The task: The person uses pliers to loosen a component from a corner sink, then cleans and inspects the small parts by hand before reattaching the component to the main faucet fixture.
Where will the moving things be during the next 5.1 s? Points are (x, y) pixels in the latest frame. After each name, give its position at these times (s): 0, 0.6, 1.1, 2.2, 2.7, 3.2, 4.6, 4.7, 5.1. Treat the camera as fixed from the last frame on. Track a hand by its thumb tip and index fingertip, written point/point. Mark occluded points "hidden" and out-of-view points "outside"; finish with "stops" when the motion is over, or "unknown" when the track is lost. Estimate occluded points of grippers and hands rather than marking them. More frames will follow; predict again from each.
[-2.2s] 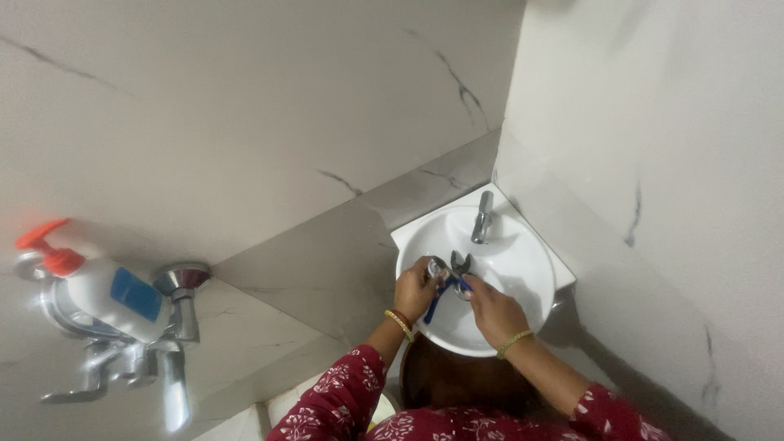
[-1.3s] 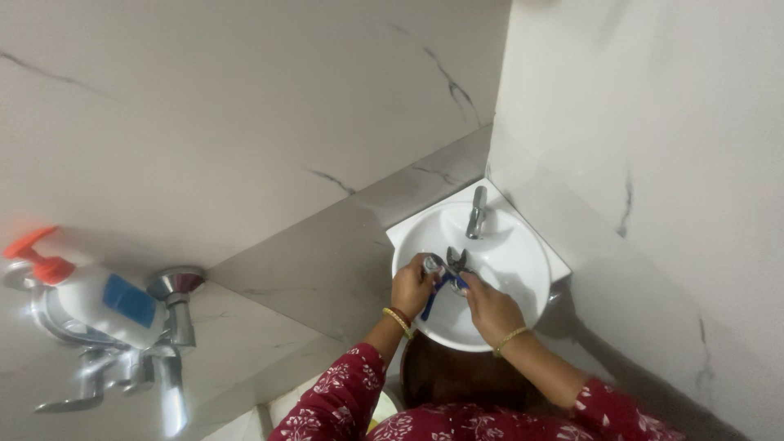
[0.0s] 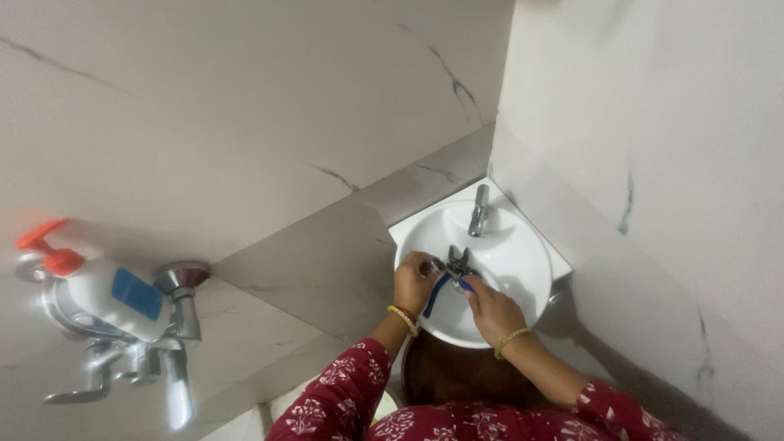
blue toothbrush: (466, 287) (462, 287) (454, 288) (454, 285) (455, 283) (448, 290) (450, 282) (444, 287) (448, 288)
left hand: (436, 269)/(431, 262) (440, 270)/(433, 263) (436, 271)/(431, 262) (429, 248)/(443, 250) (427, 253)/(442, 258) (426, 250)/(439, 255) (413, 244)/(436, 261) stops
right hand: (466, 290)/(464, 281) (463, 295)/(462, 285) (455, 298)/(456, 285) (451, 287)/(453, 272) (460, 295)/(464, 281) (452, 293)/(454, 281) (454, 290)/(453, 278) (449, 295)/(450, 282) (449, 296)/(449, 283)

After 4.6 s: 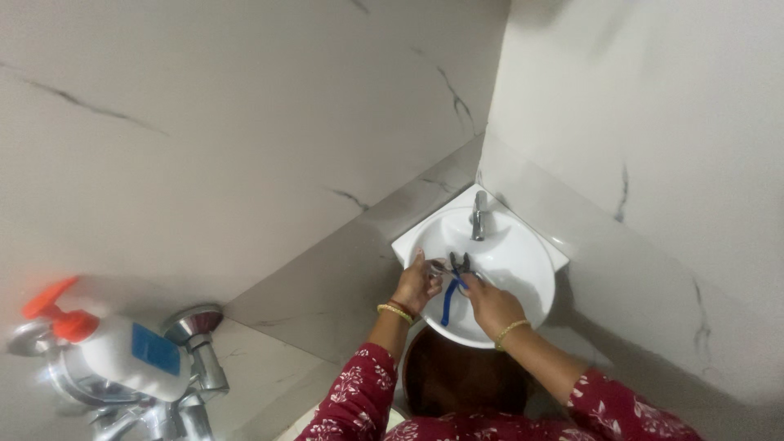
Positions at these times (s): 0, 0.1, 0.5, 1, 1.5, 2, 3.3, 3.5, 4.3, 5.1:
blue toothbrush: (463, 284) (457, 289) (461, 285) (469, 285) (481, 277) (478, 281) (534, 199) (538, 214) (572, 197) (526, 180)
small metal faucet aerator: (436, 267) (431, 271) (432, 272) (435, 274) (436, 272) (432, 273) (438, 273) (469, 252) (476, 252) (464, 267)
left hand: (418, 251)/(444, 265) (417, 250)/(444, 265) (415, 246)/(443, 264) (414, 247)/(442, 265) (416, 247)/(445, 270) (416, 246)/(444, 272) (437, 254)/(451, 263) (468, 242)/(476, 239) (476, 246)/(477, 234) (464, 274)/(466, 249)
right hand: (469, 292)/(465, 280) (464, 298)/(461, 285) (465, 298)/(461, 285) (470, 298)/(466, 286) (472, 297)/(468, 288) (468, 297)/(462, 284) (511, 224)/(508, 211) (521, 240)/(520, 227) (536, 241)/(531, 228) (508, 221)/(499, 208)

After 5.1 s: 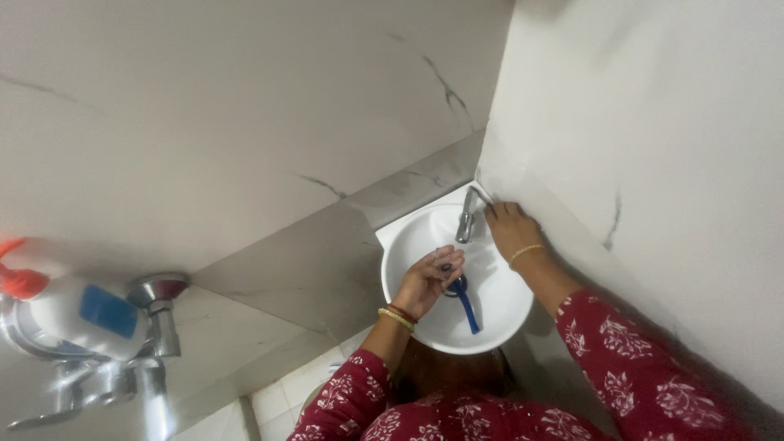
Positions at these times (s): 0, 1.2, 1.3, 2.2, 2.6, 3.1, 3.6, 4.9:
small metal faucet aerator: (446, 267) (458, 271) (458, 268) (479, 263) (460, 267) hidden hidden (472, 262)
left hand: (444, 275)/(451, 249) (456, 261)/(466, 265) (451, 260)/(462, 264) (463, 258)/(467, 259) (457, 271)/(467, 264) (481, 252)/(479, 270) (477, 266)/(487, 258) (461, 263)/(468, 259)
right hand: (498, 224)/(490, 209) (461, 283)/(459, 267) (462, 273)/(458, 258) (477, 275)/(470, 259) (464, 260)/(456, 267) (482, 208)/(497, 211) (478, 206)/(494, 214) (469, 267)/(464, 254)

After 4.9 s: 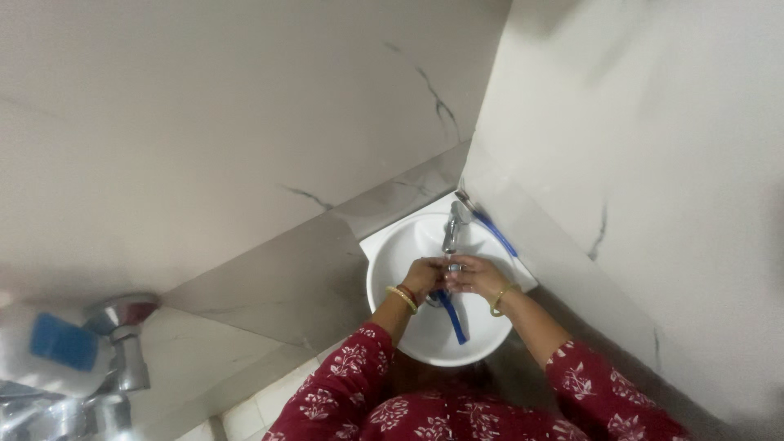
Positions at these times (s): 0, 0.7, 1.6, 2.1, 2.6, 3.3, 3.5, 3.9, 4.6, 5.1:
small metal faucet aerator: (454, 267) (472, 270) (448, 264) (447, 265) (467, 264) (474, 268) (477, 269) (481, 271) (470, 291) (457, 276)
left hand: (444, 269)/(450, 265) (458, 256)/(466, 257) (440, 258)/(453, 260) (441, 259)/(446, 262) (445, 259)/(455, 258) (436, 265)/(441, 263) (436, 263)/(440, 259) (435, 258)/(438, 256) (440, 252)/(445, 254) (448, 274)/(448, 274)
right hand: (452, 272)/(447, 260) (469, 277)/(464, 260) (451, 275)/(454, 259) (447, 277)/(449, 260) (469, 266)/(466, 259) (471, 232)/(473, 234) (455, 223)/(464, 214) (475, 276)/(470, 264) (469, 297)/(466, 284) (462, 288)/(462, 269)

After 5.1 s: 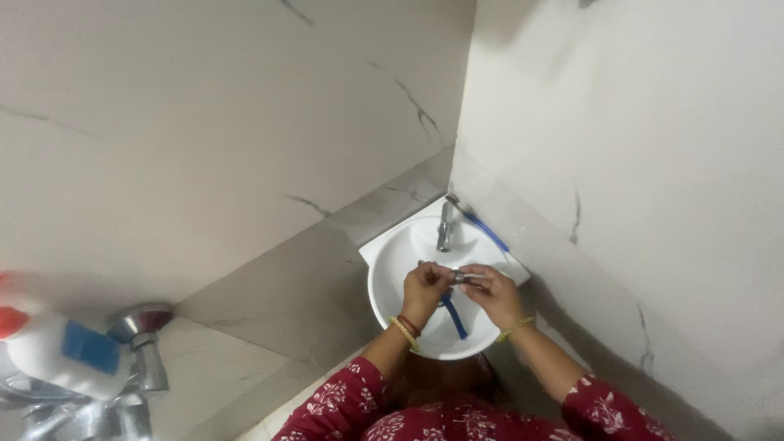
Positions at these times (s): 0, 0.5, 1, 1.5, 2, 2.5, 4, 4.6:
small metal faucet aerator: (459, 277) (435, 277) (420, 288) (422, 289) (419, 291) (418, 292) (440, 265) (442, 255)
left hand: (450, 276)/(450, 276) (426, 286)/(425, 277) (415, 296)/(414, 279) (418, 294)/(416, 286) (413, 294)/(409, 286) (410, 299)/(412, 288) (400, 293)/(394, 279) (398, 292)/(397, 284)
right hand: (465, 288)/(463, 270) (439, 289)/(436, 269) (428, 299)/(425, 277) (429, 300)/(425, 281) (423, 305)/(418, 284) (422, 303)/(419, 285) (439, 273)/(442, 264) (440, 260)/(443, 251)

